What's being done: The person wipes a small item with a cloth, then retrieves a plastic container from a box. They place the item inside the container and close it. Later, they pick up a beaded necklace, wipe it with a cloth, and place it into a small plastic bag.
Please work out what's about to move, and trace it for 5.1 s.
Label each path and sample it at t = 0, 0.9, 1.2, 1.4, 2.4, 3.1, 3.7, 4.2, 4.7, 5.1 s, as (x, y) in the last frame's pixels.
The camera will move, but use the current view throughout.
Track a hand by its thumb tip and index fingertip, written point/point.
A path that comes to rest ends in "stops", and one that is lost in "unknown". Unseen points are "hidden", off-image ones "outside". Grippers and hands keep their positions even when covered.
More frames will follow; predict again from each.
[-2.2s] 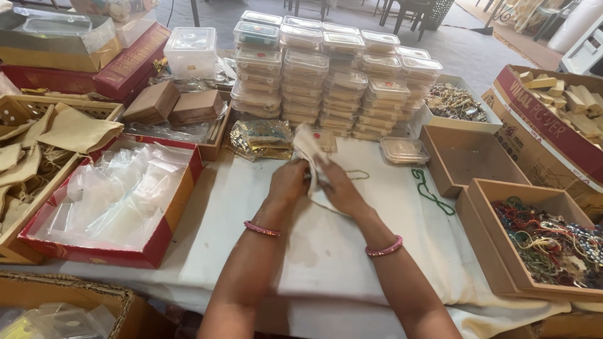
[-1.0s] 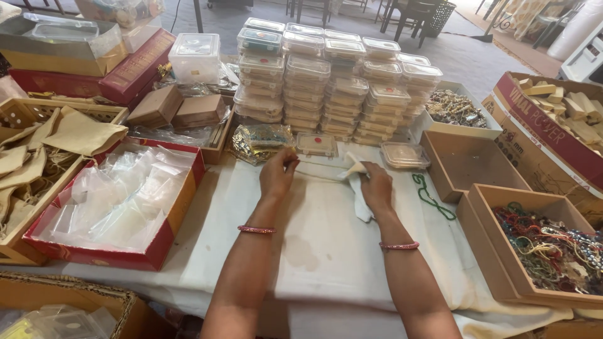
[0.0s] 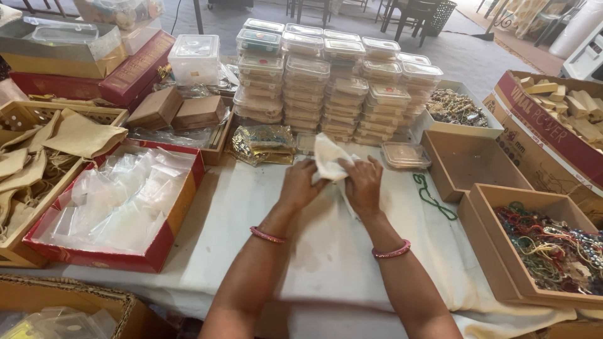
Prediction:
white wiping cloth: (333, 162) (336, 160) (351, 160) (332, 162) (362, 163) (355, 162) (345, 162) (334, 163) (356, 160) (346, 161)
left hand: (327, 179)/(324, 167) (325, 178)/(324, 174) (298, 162)/(294, 153) (324, 181)/(319, 166) (301, 159)/(300, 160) (315, 162)/(314, 165) (322, 167)/(324, 172) (324, 172)/(331, 168) (319, 171)/(317, 170) (329, 171)/(330, 178)
right hand: (349, 170)/(342, 159) (350, 173)/(344, 158) (360, 171)/(356, 154) (348, 175)/(342, 161) (371, 170)/(369, 153) (366, 172)/(362, 155) (361, 172)/(355, 158) (352, 173)/(344, 160) (366, 171)/(362, 154) (362, 171)/(357, 156)

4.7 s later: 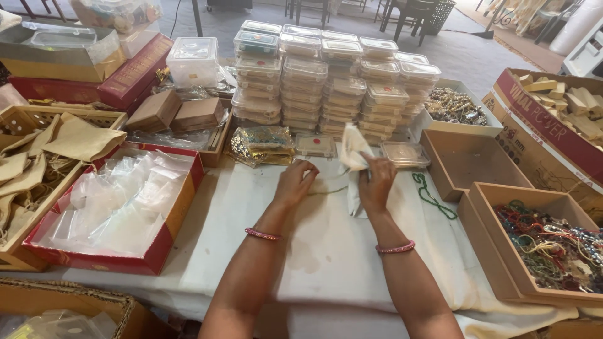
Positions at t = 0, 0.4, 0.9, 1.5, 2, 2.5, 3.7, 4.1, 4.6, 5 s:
white wiping cloth: (354, 158) (344, 160) (335, 162) (343, 160) (360, 163) (343, 161) (333, 165) (364, 161) (349, 159) (367, 171)
light green beaded necklace: (329, 188) (328, 190) (335, 186) (332, 186) (326, 181) (333, 186) hidden (329, 175) (332, 182) (328, 186)
left hand: (317, 171)/(315, 170) (328, 170)/(328, 177) (332, 182)/(332, 175) (324, 178)/(323, 166) (314, 162)/(309, 165) (333, 177)/(331, 175) (331, 180)/(335, 171) (302, 156)/(303, 157) (326, 168)/(326, 174) (300, 172)/(296, 172)
right hand: (364, 170)/(360, 153) (360, 170)/(355, 154) (354, 172)/(346, 158) (359, 172)/(353, 156) (370, 170)/(367, 154) (360, 172)/(354, 157) (352, 174)/(346, 161) (374, 168)/(372, 152) (363, 171)/(359, 155) (377, 167)/(378, 156)

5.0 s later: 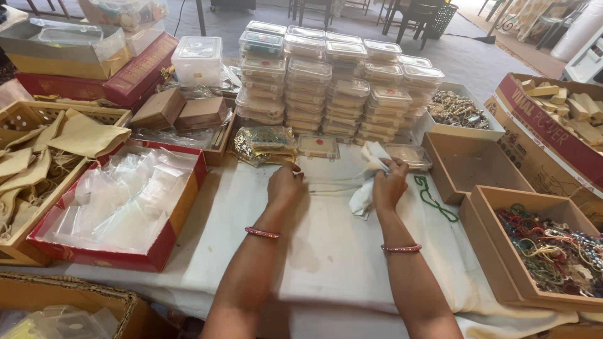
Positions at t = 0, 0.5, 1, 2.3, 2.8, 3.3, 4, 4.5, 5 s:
white wiping cloth: (369, 173) (326, 177) (379, 176) (367, 172) (356, 172) (353, 169) (325, 187) (397, 185) (397, 185)
light green beaded necklace: (330, 187) (305, 186) (335, 185) (326, 181) (318, 183) (318, 183) (306, 181) (321, 178) (333, 182)
right hand: (380, 170)/(381, 159) (322, 191)/(326, 175) (382, 183)/(380, 169) (374, 184)/(373, 174) (369, 184)/(363, 167) (361, 179)/(356, 163) (336, 191)/(328, 182) (345, 177)/(348, 162) (338, 176)/(342, 171)

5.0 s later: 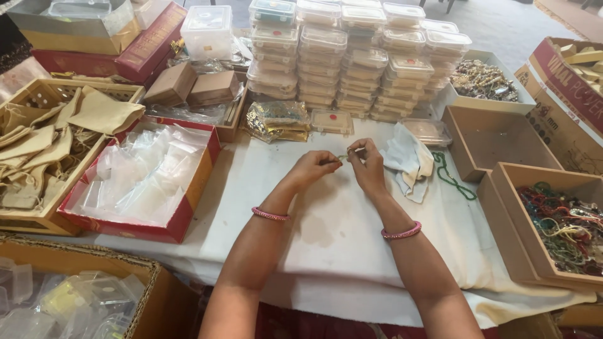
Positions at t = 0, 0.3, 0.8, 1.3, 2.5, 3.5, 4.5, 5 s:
light green beaded necklace: (343, 157) (326, 152) (340, 167) (329, 161) (333, 159) (336, 161) stops
left hand: (337, 163)/(339, 162) (317, 132)/(325, 128) (337, 155)/(339, 161) (327, 157)/(327, 139) (330, 148)/(333, 149) (336, 162)/(334, 161) (339, 170)/(338, 162) (319, 146)/(316, 143)
right hand: (348, 151)/(352, 146) (338, 161)/(342, 159) (345, 152)/(349, 150) (335, 165)/(336, 160) (340, 161)/(346, 158) (342, 160)/(345, 159) (356, 147)/(334, 157) (358, 144)/(338, 152)

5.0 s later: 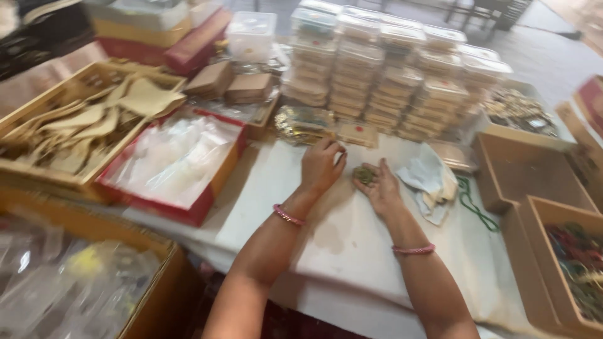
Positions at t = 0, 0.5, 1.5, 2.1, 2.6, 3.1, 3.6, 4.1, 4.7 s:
light green beaded necklace: (364, 175) (371, 174) (372, 175) (367, 174) (359, 175) (358, 173) (355, 174) stops
tiny clear plastic bag: hidden hidden hidden (348, 156) (350, 151) (242, 105) (248, 98) hidden hidden
left hand: (345, 155)/(343, 152) (298, 121)/(297, 110) (248, 90)/(241, 82) (350, 153)/(340, 142) (355, 155)/(343, 144) (254, 112)/(247, 112) (243, 97)/(244, 98) (147, 151)/(148, 153) (175, 138)/(166, 139)
right hand: (383, 160)/(362, 165) (375, 162)/(368, 164) (375, 165)/(370, 164) (369, 164)/(363, 163) (361, 167)/(355, 166) (361, 164)/(353, 163) (358, 164)/(350, 164) stops

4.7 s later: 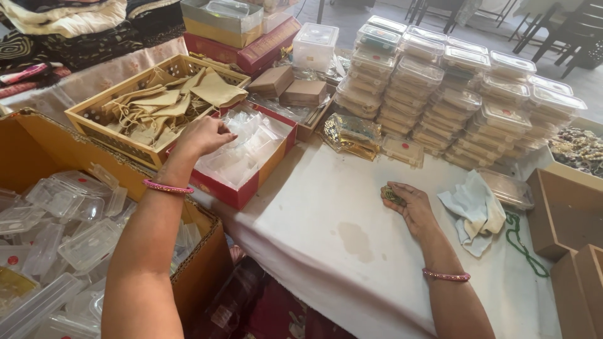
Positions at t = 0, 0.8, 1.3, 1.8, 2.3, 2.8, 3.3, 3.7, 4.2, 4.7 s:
light green beaded necklace: (393, 196) (390, 196) (391, 197) (397, 199) (397, 201) (404, 203) (405, 206) (403, 211) (400, 198) (395, 195)
small clear plastic bag: hidden (237, 127) (295, 113) (400, 181) (400, 183) (399, 185) (390, 170) (397, 204) (396, 193) (395, 192)
left hand: (235, 134)/(226, 134) (234, 137)/(231, 132) (293, 94)/(290, 90) (389, 186)/(401, 167) (393, 190)/(399, 164) (398, 190)/(403, 183) (401, 196)/(408, 183) (393, 234)/(414, 186) (400, 210)/(402, 184) (403, 206)/(402, 184)
right hand: (396, 186)/(389, 185) (394, 188)/(387, 186) (394, 188)/(387, 187) (401, 191)/(393, 189) (399, 190)/(392, 190) (408, 192)/(399, 194) (406, 194)/(398, 194) (406, 198)/(397, 202) (407, 194)/(403, 189) (405, 191)/(399, 174)

